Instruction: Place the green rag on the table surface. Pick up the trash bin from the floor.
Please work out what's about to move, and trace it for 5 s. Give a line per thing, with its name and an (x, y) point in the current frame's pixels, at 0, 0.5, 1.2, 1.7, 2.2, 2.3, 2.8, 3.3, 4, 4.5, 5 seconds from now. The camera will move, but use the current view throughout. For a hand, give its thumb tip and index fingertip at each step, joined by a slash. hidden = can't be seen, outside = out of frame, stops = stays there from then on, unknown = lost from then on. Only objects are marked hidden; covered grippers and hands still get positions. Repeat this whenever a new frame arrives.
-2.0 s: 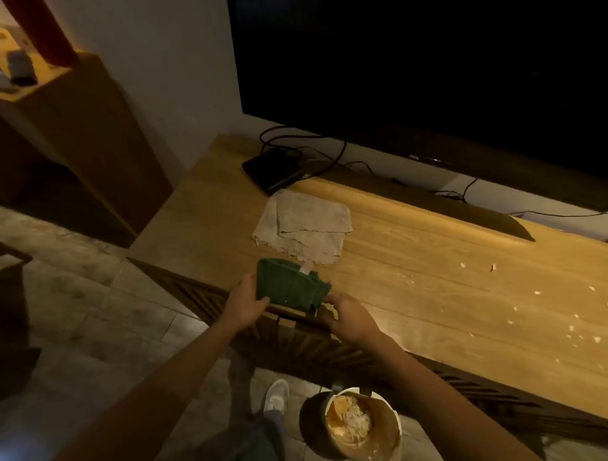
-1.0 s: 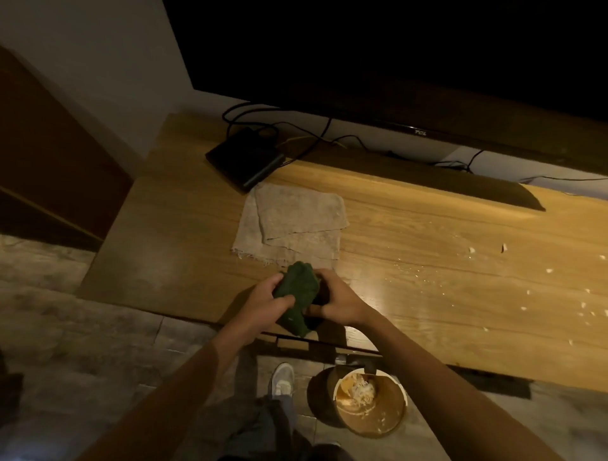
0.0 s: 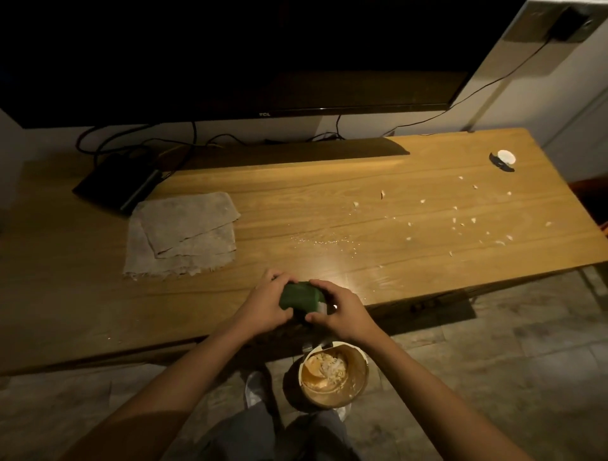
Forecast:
green rag: (302, 297) (330, 295) (333, 290) (338, 288) stops
white trash bin with scraps: (333, 375) (333, 375) (333, 375) (333, 375) (333, 375) (333, 375) (333, 375) (334, 373) (334, 376) (340, 397) (346, 405)
left hand: (294, 311)/(300, 282) (328, 290)/(321, 281) (330, 299)/(333, 272) (325, 312)/(322, 279) (321, 374)/(304, 341) (329, 389)/(311, 360) (339, 440)/(314, 427) (327, 411)/(327, 413) (340, 404)/(334, 404) (342, 427)/(340, 427) (344, 428)/(343, 439)
right hand: (308, 318)/(310, 283) (345, 290)/(350, 284) (345, 299)/(346, 272) (357, 310)/(365, 282) (383, 361)/(387, 334) (383, 369)/(384, 343) (386, 400)/(388, 386) (364, 378)/(366, 376) (368, 387)/(370, 381) (382, 404)/(379, 401) (380, 365)/(395, 371)

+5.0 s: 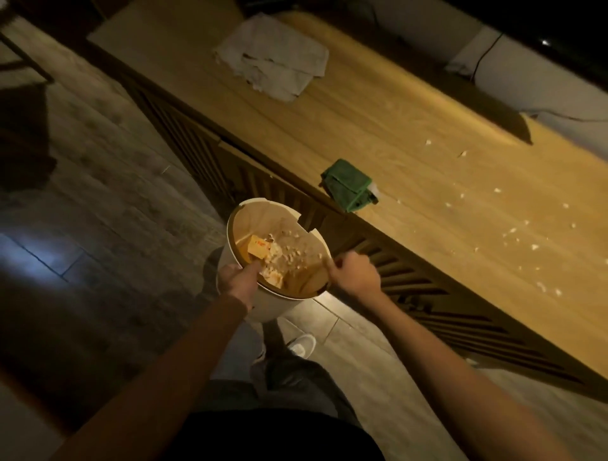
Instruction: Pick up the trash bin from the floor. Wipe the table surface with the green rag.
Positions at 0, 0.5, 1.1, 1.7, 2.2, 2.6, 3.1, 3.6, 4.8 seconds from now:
green rag: (348, 185) (342, 187) (338, 180) (432, 50) (363, 104) (312, 193) (362, 189) (480, 94) (333, 265)
white trash bin with scraps: (276, 255) (275, 243) (292, 239) (310, 236) (314, 233) (309, 239) (327, 252) (344, 252) (360, 271)
left hand: (262, 265)/(255, 269) (256, 257)/(248, 267) (271, 258)/(264, 267) (282, 257)/(276, 267) (299, 258)/(294, 266) (288, 257)/(283, 263) (294, 265)/(288, 272) (316, 268)/(305, 281) (330, 284)/(325, 295)
right hand: (326, 256)/(334, 275) (346, 177)/(360, 171) (342, 189)/(350, 179) (435, 69)/(437, 55) (372, 111)/(368, 89) (327, 202)/(305, 182) (370, 189)/(366, 176) (482, 104)/(486, 100) (356, 273)/(339, 251)

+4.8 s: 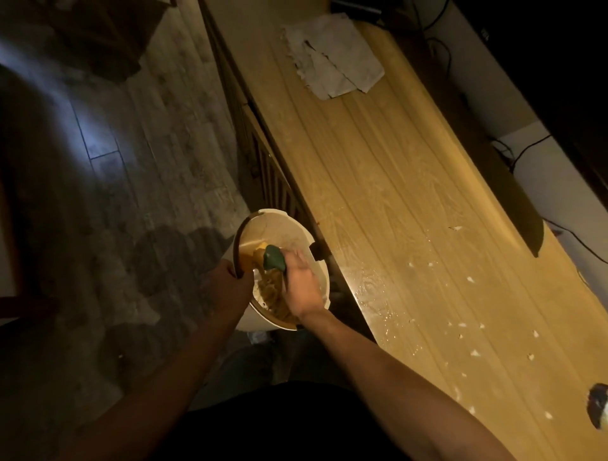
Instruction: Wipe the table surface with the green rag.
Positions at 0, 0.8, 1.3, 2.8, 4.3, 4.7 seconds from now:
green rag: (274, 259) (517, 217) (531, 207) (484, 164) (488, 242) (373, 225)
white trash bin with scraps: (278, 271) (288, 285) (292, 285) (287, 282) (275, 316) (282, 299)
left hand: (252, 270)/(242, 277) (264, 278)/(251, 288) (263, 285)/(252, 297) (262, 278)/(248, 292) (248, 314)/(237, 320) (256, 300)/(246, 308)
right hand: (284, 275)/(282, 248) (516, 225)/(525, 217) (526, 219)/(526, 229) (481, 179)/(490, 166) (483, 254)/(494, 244) (376, 241)/(381, 213)

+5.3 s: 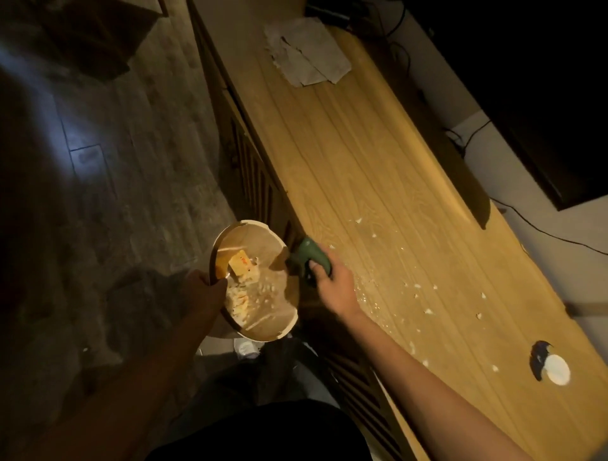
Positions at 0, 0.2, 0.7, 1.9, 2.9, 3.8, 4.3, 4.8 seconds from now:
green rag: (311, 259) (423, 242) (500, 243) (323, 307) (518, 253) (287, 342) (510, 300) (544, 295)
white trash bin with scraps: (254, 280) (256, 293) (270, 288) (276, 310) (292, 315) (285, 331) (298, 344) (299, 343)
left hand: (227, 277)/(216, 283) (236, 284)/(221, 294) (241, 295)/(235, 308) (253, 314)/(239, 320) (265, 328)/(262, 333) (259, 344)/(247, 345) (277, 348)/(264, 358) (274, 352)/(263, 361)
right hand: (313, 264)/(314, 246) (425, 246)/(429, 237) (496, 254)/(512, 242) (328, 312)/(329, 294) (512, 265)/(529, 250) (298, 357)/(291, 328) (516, 311)/(522, 296) (542, 304)/(554, 290)

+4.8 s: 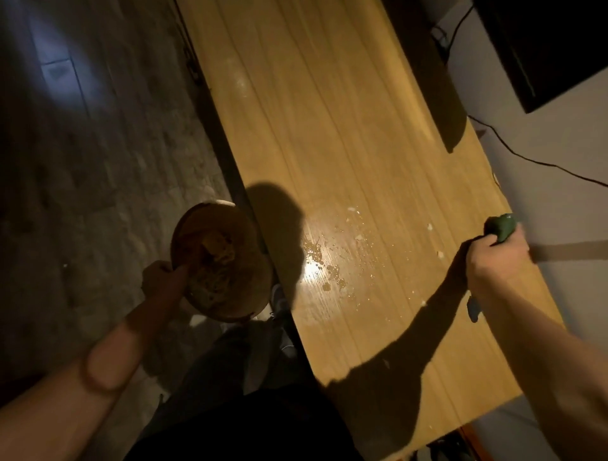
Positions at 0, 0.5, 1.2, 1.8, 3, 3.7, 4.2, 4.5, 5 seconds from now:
green rag: (501, 228) (312, 201) (286, 244) (536, 227) (220, 289) (508, 259) (385, 289) (222, 340) (292, 338)
white trash bin with scraps: (221, 260) (222, 263) (206, 267) (223, 275) (216, 291) (239, 321) (238, 328) (234, 325) (222, 348)
left hand: (187, 265)/(178, 274) (186, 267)/(180, 274) (178, 262)/(169, 276) (189, 284)/(185, 292) (182, 291)/(177, 300) (215, 318)/(200, 333) (215, 317)/(201, 338) (200, 331)/(192, 329) (192, 350)/(177, 357)
right hand: (495, 238)/(515, 224) (308, 217)/(322, 187) (291, 251)/(297, 233) (538, 239)/(548, 227) (228, 304)/(228, 273) (510, 273)/(517, 258) (375, 304)/(394, 278) (234, 346)/(229, 316) (298, 345)/(304, 322)

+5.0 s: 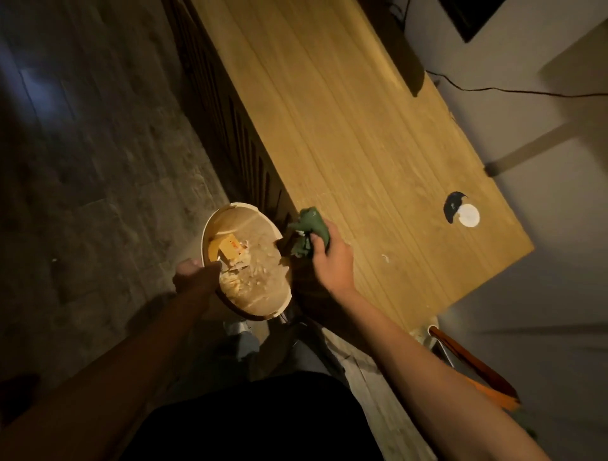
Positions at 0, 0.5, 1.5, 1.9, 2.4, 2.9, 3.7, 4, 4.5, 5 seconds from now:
green rag: (310, 231) (495, 200) (283, 262) (322, 273) (516, 233) (466, 233) (359, 287) (527, 221) (500, 241) (406, 287)
white trash bin with scraps: (246, 261) (264, 267) (275, 285) (267, 296) (281, 298) (289, 308) (294, 315) (297, 323) (300, 328) (301, 334)
left hand: (219, 264)/(207, 269) (241, 272)/(225, 284) (250, 289)/(240, 293) (237, 305)/(225, 305) (257, 317)/(242, 318) (269, 328)/(252, 325) (270, 337)/(252, 331) (269, 345)/(259, 340) (273, 353)/(264, 348) (278, 357)/(264, 353)
right hand: (315, 234)/(318, 218) (501, 209)/(506, 202) (292, 278)/(288, 249) (329, 279)/(332, 259) (521, 243)/(531, 230) (460, 247)/(470, 226) (368, 289)/(363, 273) (527, 232)/(530, 221) (487, 249)/(497, 228) (389, 298)/(398, 274)

